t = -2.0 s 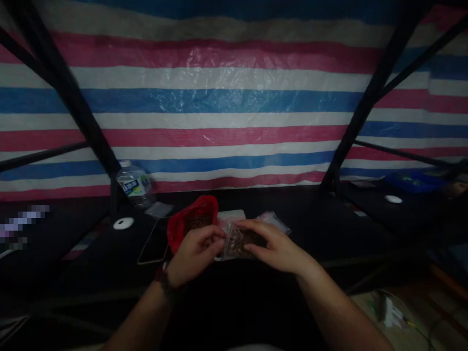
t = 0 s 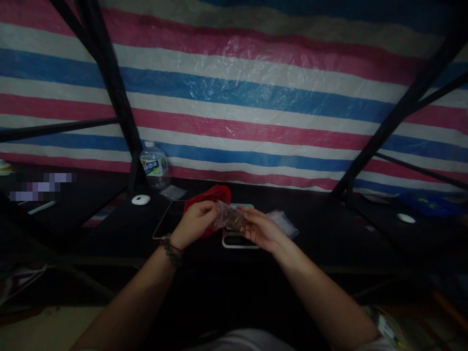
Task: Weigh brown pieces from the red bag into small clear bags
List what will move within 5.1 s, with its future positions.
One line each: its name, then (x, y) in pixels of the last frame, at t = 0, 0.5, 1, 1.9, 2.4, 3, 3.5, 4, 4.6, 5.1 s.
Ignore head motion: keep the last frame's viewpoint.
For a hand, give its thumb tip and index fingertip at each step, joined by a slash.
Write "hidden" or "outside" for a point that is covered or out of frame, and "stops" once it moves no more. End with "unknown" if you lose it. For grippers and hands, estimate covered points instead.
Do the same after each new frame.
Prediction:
small clear zip bag: (232, 217) (212, 203) (205, 197) (226, 185) (223, 185) (237, 202) (294, 214) hidden hidden hidden
red plastic bag of brown pieces: (208, 203) (206, 214) (205, 213) (211, 199) (204, 215) stops
stack of clear zip bags: (283, 223) (283, 223) (283, 223) (283, 223) (283, 223) (283, 223) (283, 223) (280, 223) (293, 230) (293, 236)
left hand: (223, 209)/(220, 218) (194, 212)/(194, 214) (187, 206)/(193, 197) (200, 200)/(203, 201) (196, 233)/(197, 239) (222, 220)/(216, 198) (286, 215)/(284, 214) (278, 218)/(275, 213) (287, 235)/(282, 216) (283, 242)/(284, 222)
right hand: (243, 215)/(238, 208) (218, 191)/(216, 189) (212, 187)/(207, 185) (238, 181)/(235, 179) (232, 183)/(229, 182) (249, 204)/(252, 194) (305, 221)/(306, 213) (288, 232)/(289, 226) (307, 235)/(299, 226) (297, 244)/(293, 235)

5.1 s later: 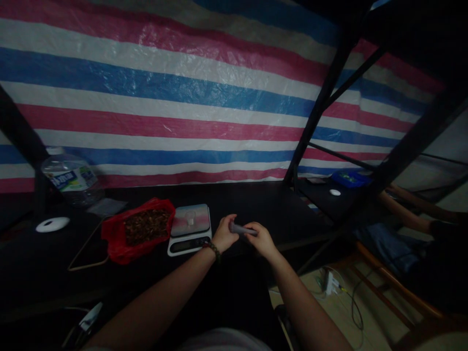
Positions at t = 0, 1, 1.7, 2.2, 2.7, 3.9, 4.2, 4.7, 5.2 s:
stack of clear zip bags: (243, 229) (248, 230) (218, 233) (181, 249) (196, 266) (195, 282) (192, 287) (192, 278) (191, 275)
left hand: (235, 237)/(236, 217) (238, 233)/(240, 228) (198, 233)/(200, 232) (155, 251)/(163, 251) (168, 250)/(179, 253) (190, 253)/(178, 274) (190, 259)/(173, 277) (187, 254)/(170, 275) (187, 253)/(173, 268)
right hand: (247, 235)/(244, 227) (249, 238)/(247, 223) (213, 246)/(211, 217) (181, 253)/(172, 251) (194, 302)/(198, 247) (185, 257)/(204, 264) (185, 259)/(202, 269) (190, 252)/(206, 259) (191, 243)/(206, 257)

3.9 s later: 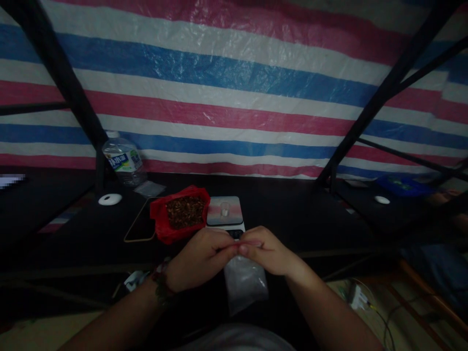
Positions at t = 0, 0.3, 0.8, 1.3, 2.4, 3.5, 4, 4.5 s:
stack of clear zip bags: (245, 278) (244, 283) (245, 274) (241, 269) (232, 263) (233, 261) (234, 267) (237, 267)
left hand: (241, 248)/(228, 266) (243, 254)/(223, 268) (240, 249)/(222, 266) (238, 247)/(221, 259) (234, 238)/(233, 243) (228, 234)/(230, 246) (232, 238)/(223, 255) (234, 241)/(223, 259)
right hand: (238, 251)/(252, 260) (242, 254)/(252, 265) (247, 248)/(254, 255) (243, 238)/(254, 253) (235, 239)/(236, 252) (242, 233)/(245, 251) (238, 237)/(248, 255) (236, 239)/(245, 255)

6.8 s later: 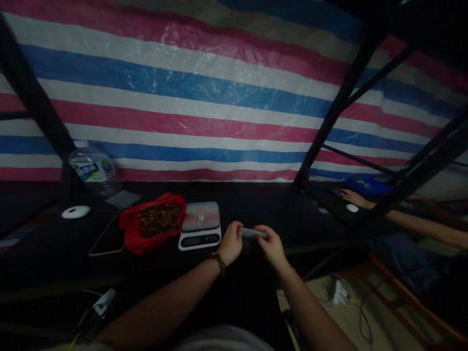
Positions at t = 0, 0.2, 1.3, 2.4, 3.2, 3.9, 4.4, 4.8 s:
stack of clear zip bags: (252, 234) (252, 231) (254, 231) (252, 248) (255, 266) (250, 253) (252, 224) (245, 225)
left hand: (240, 233)/(244, 226) (239, 231)/(241, 220) (243, 231)/(246, 225) (246, 242)/(249, 238) (247, 252)/(243, 262) (244, 238)/(248, 238) (206, 227)/(210, 216) (188, 228)/(185, 240)
right hand: (258, 236)/(256, 228) (257, 237)/(259, 219) (256, 235)/(256, 221) (258, 244)/(257, 236) (253, 246)/(258, 262) (257, 236)/(254, 240) (258, 216)/(260, 220) (253, 213)/(253, 221)

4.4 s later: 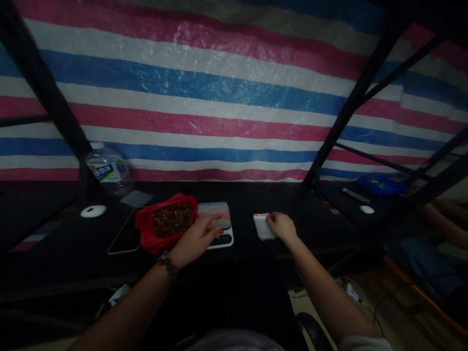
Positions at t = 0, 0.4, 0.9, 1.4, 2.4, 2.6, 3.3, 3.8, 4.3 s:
small clear zip bag: hidden hidden hidden hidden (250, 218) (228, 241) (209, 239) (206, 235) (208, 243)
left hand: (220, 228)/(222, 217) (201, 229)/(199, 240) (184, 240)/(188, 239) (190, 241)/(195, 241) (194, 244)/(200, 241) (200, 253)/(207, 233) (202, 248)/(204, 250) (205, 238)/(203, 245) (206, 251)/(204, 259)
right hand: (268, 216)/(270, 220) (264, 214)/(264, 221) (239, 229)/(244, 241) (249, 228)/(249, 223) (258, 227)/(253, 220) (238, 251)/(227, 246) (210, 267)/(208, 250) (208, 238)/(206, 250) (217, 242)/(215, 247)

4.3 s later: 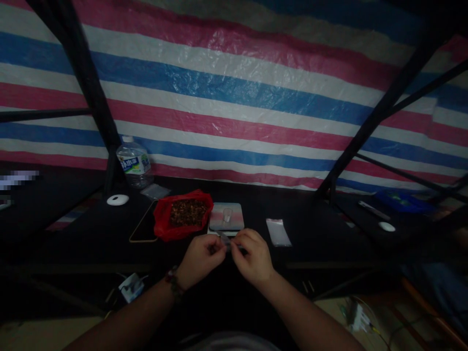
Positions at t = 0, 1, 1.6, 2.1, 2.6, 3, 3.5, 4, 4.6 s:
small clear zip bag: (227, 242) (227, 249) (226, 250) (224, 253) (204, 227) (210, 234) (212, 236) (211, 236) (208, 229)
left hand: (225, 249)/(222, 257) (230, 264)/(231, 233) (227, 263)/(232, 231) (227, 260)/(229, 241) (211, 233)/(204, 228) (218, 237)/(213, 237) (220, 241)/(215, 238) (220, 242)/(214, 240) (215, 235)/(211, 229)
right hand: (236, 241)/(234, 247) (232, 253)/(224, 245) (229, 255)/(222, 247) (224, 257)/(221, 248) (253, 227)/(247, 215) (250, 230)/(244, 217) (240, 238)/(246, 214) (240, 239)/(247, 212) (263, 214)/(260, 221)

